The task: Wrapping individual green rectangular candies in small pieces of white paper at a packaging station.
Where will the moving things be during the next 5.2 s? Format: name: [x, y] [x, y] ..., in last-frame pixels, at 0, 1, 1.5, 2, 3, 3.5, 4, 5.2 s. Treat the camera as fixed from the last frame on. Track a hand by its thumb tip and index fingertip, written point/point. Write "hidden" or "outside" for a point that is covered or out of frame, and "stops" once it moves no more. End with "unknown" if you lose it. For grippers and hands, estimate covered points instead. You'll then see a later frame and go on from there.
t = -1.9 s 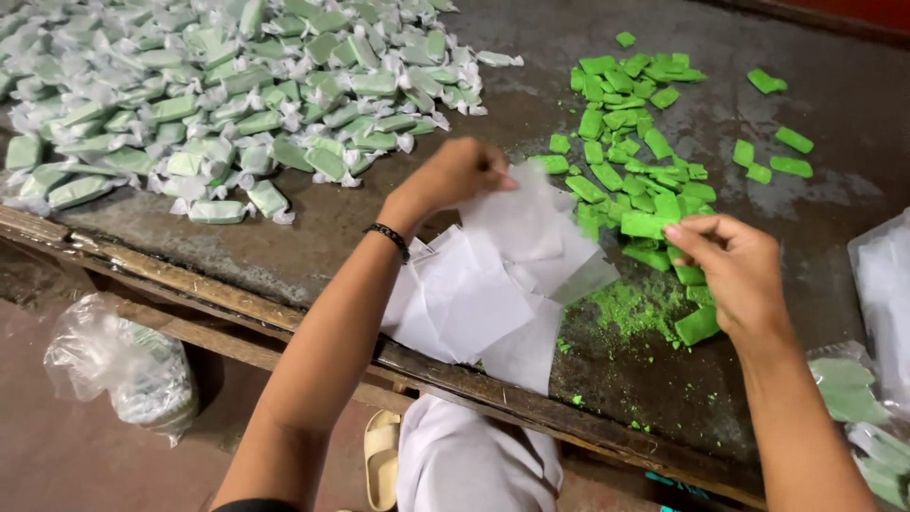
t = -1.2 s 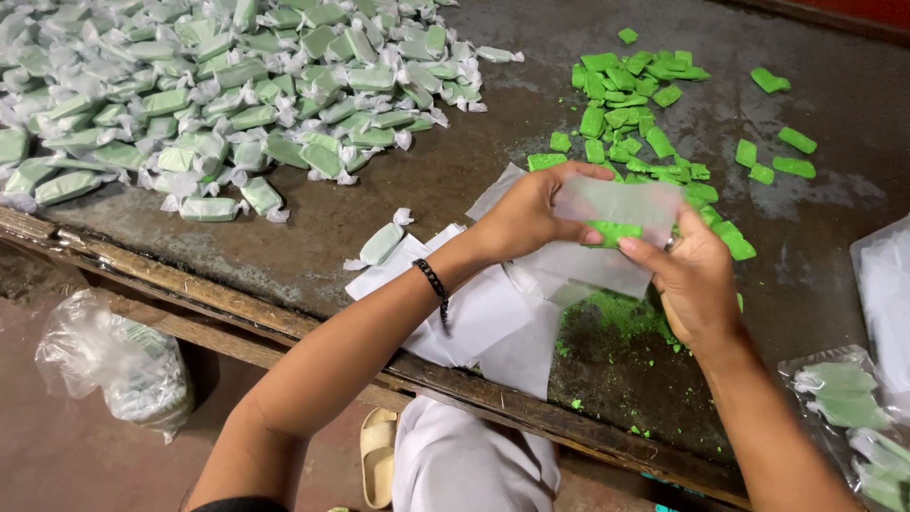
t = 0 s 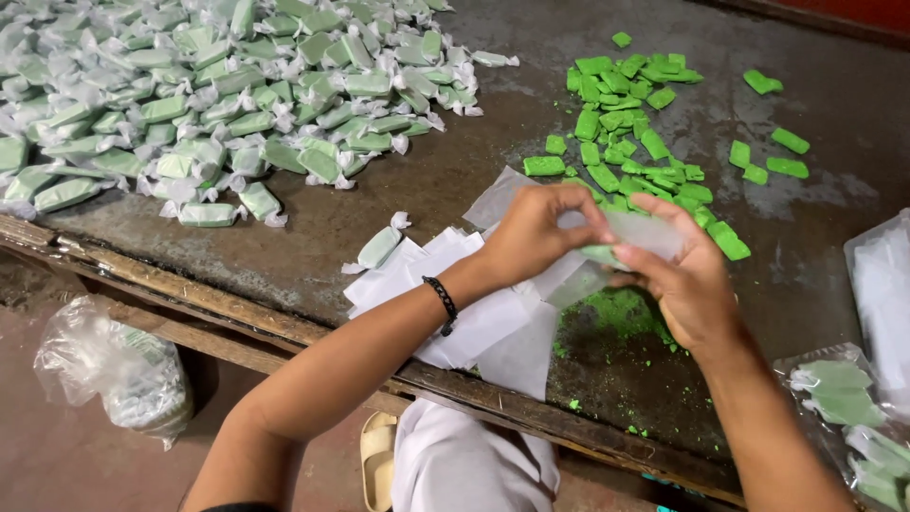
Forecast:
green rectangular candy: [606, 255] [618, 257] [638, 234] [653, 259] hidden hidden hidden hidden
white wrapping paper: [630, 238] [618, 254] [638, 231] [653, 259] hidden hidden hidden hidden
white wrapping paper: hidden hidden hidden hidden [531, 203] [529, 147] [486, 104] [532, 176]
handful of green candy pieces: hidden hidden hidden hidden hidden [630, 254] [676, 230] [624, 241]
left hand: [616, 240]/[605, 235] [620, 251]/[623, 248] [615, 262]/[639, 208] [633, 280]/[619, 271] [512, 190]/[510, 193] [508, 148]/[500, 139] [469, 108]/[469, 116] [517, 176]/[515, 181]
right hand: [619, 252]/[634, 200] [644, 252]/[645, 242] [675, 235]/[676, 222] [671, 240]/[694, 244] [626, 270]/[636, 245] [627, 274]/[626, 245] [697, 207]/[667, 210] [602, 250]/[592, 238]

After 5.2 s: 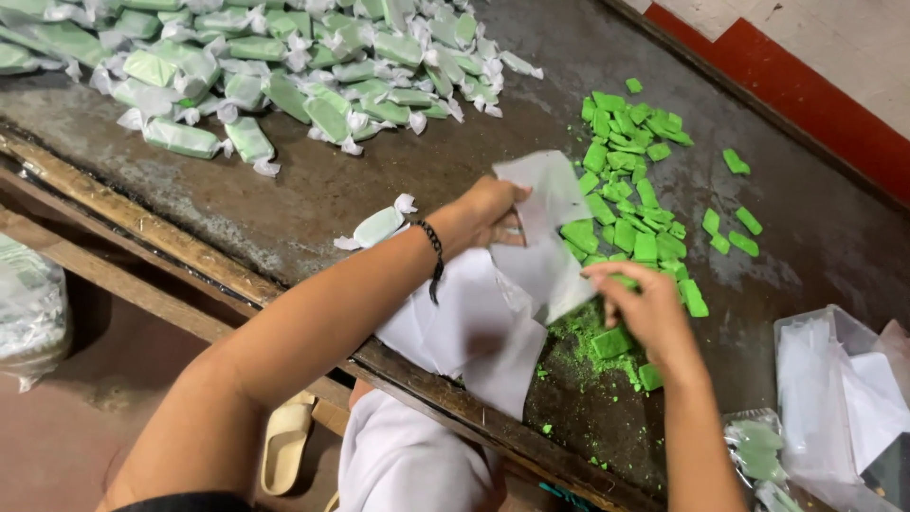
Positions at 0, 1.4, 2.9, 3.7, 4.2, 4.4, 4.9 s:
white wrapping paper: [542, 195] [505, 120] [606, 259] [627, 269] [632, 266] [651, 270] [645, 260]
green rectangular candy: hidden hidden [621, 259] [628, 268] [628, 268] [646, 276] [639, 279]
handful of green candy pieces: [621, 282] outside hidden hidden hidden hidden hidden
left hand: [530, 192]/[522, 195] [488, 106]/[485, 105] [614, 243]/[593, 254] [625, 266]/[625, 251] [615, 239]/[638, 209] [617, 275]/[677, 257] [643, 271]/[626, 234]
right hand: [599, 284]/[591, 271] [432, 489]/[455, 486] [635, 275]/[648, 242] [649, 271]/[646, 261] [649, 279]/[647, 270] [650, 282]/[645, 276] [651, 286]/[675, 239]

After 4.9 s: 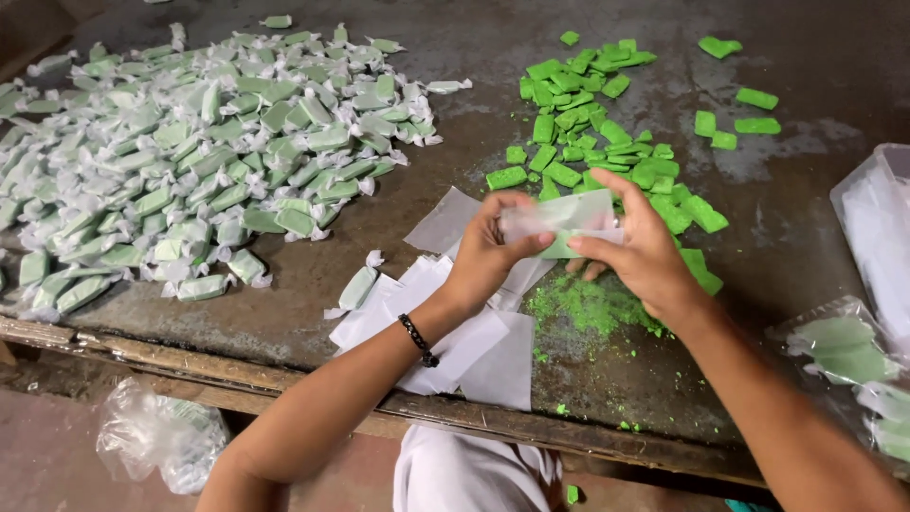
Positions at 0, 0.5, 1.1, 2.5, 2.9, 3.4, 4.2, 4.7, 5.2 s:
white wrapping paper: [445, 223] [445, 223] [445, 223] [555, 216] [568, 232] [585, 212] [574, 236] [574, 226] [582, 234]
green rectangular candy: hidden hidden hidden [571, 225] [565, 237] [588, 221] [568, 257] [577, 227] [580, 234]
left hand: [555, 235]/[531, 207] [558, 247]/[557, 227] [548, 233]/[538, 259] [548, 235]/[546, 215] [546, 234]/[553, 234] [517, 204]/[521, 158] [566, 246]/[544, 187] [558, 244]/[559, 217] [549, 231]/[542, 259]
right hand: [571, 245]/[589, 187] [596, 240]/[593, 228] [603, 222]/[605, 212] [601, 217]/[595, 215] [586, 235]/[587, 223] [606, 227]/[608, 210] [574, 249]/[583, 195] [612, 228]/[616, 221] [620, 225]/[635, 220]

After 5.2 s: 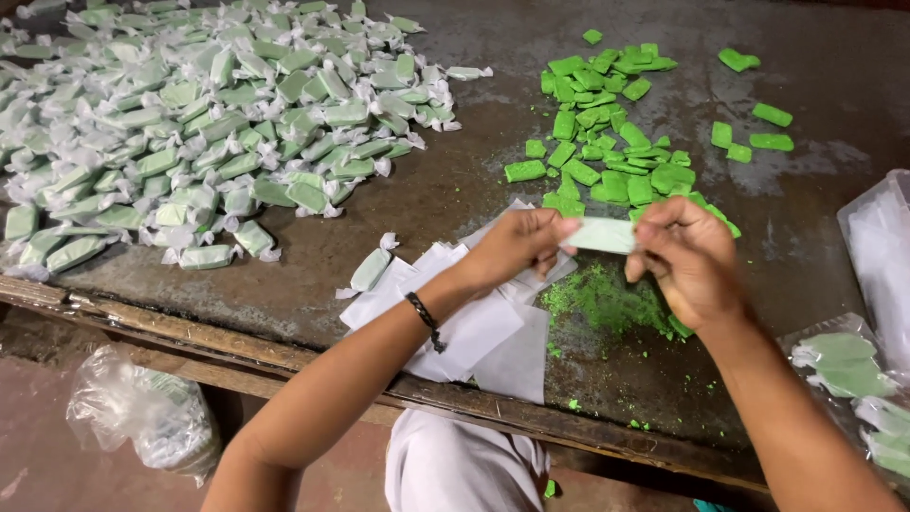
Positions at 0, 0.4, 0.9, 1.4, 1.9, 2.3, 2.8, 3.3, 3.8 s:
white wrapping paper: hidden [524, 250] [522, 243] [520, 229] [523, 213] [578, 215] [584, 223] [588, 224] [598, 235]
green rectangular candy: hidden hidden [597, 227] [615, 205] [578, 225] [578, 227] [584, 223] [583, 223] [600, 238]
left hand: [573, 229]/[563, 256] [515, 174]/[526, 179] [495, 225]/[479, 213] [494, 221]/[486, 220] [496, 194]/[486, 190] [565, 220]/[561, 195] [567, 208]/[569, 210] [580, 235]/[568, 221] [580, 246]/[584, 235]
right hand: [640, 229]/[655, 225] [620, 231]/[624, 226] [602, 236]/[595, 216] [625, 222]/[635, 205] [601, 236]/[599, 219] [594, 222]/[597, 212] [605, 222]/[607, 215] [602, 235]/[596, 225] [615, 240]/[612, 224]

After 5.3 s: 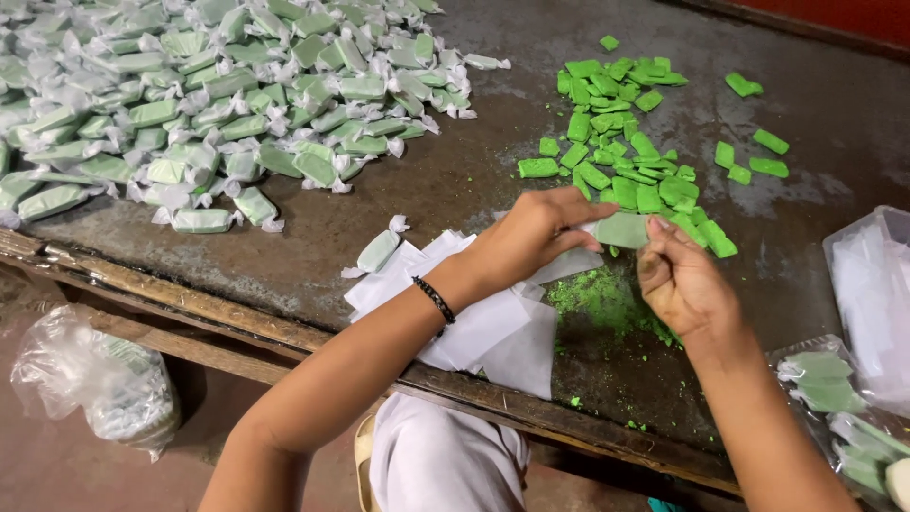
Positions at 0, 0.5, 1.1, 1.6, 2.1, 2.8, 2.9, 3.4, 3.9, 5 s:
white wrapping paper: [566, 262] [566, 262] [569, 250] [544, 184] [593, 202] [610, 219] [614, 220] [617, 235] [615, 237] [621, 252]
green rectangular candy: hidden hidden hidden [604, 227] [605, 224] [605, 218] [608, 219] [601, 239] [609, 248] [624, 251]
left hand: [605, 241]/[618, 206] [608, 240]/[587, 248] [549, 228]/[540, 185] [538, 182]/[527, 181] [597, 229]/[593, 200] [601, 207]/[600, 212] [601, 207]/[601, 213] [598, 232]/[590, 226] [609, 243]/[610, 229] [604, 257]/[597, 247]
right hand: [658, 225]/[654, 228] [660, 224]/[673, 227] [623, 242]/[611, 231] [613, 220]/[611, 220] [638, 219]/[631, 223] [617, 226]/[621, 215] [617, 231]/[623, 216] [627, 238]/[618, 226] [624, 241]/[624, 230] [633, 240]/[642, 238]

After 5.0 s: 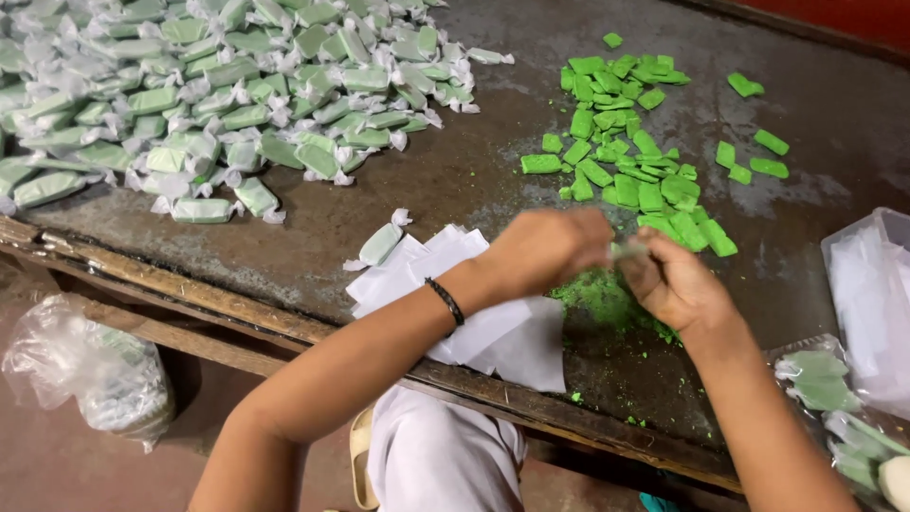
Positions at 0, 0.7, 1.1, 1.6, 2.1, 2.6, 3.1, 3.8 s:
white wrapping paper: [529, 347] [582, 225] [532, 214] [486, 210] [461, 181] [472, 178] [473, 173] [480, 183]
green rectangular candy: [540, 164] [540, 164] [540, 164] [540, 164] [540, 164] [535, 172] [527, 177] [527, 177]
left hand: [608, 256]/[602, 245] [551, 214]/[542, 193] [503, 185]/[503, 174] [443, 177]/[444, 180] [441, 141]/[443, 133] [455, 144]/[470, 134] [455, 139]/[474, 128] [454, 141]/[461, 132]
right hand: [636, 239]/[645, 237] [653, 216]/[640, 217] [612, 251]/[606, 236] [586, 224]/[565, 185] [586, 194]/[552, 176] [563, 165]/[555, 148] [569, 255]/[558, 247] [652, 287]/[629, 254]

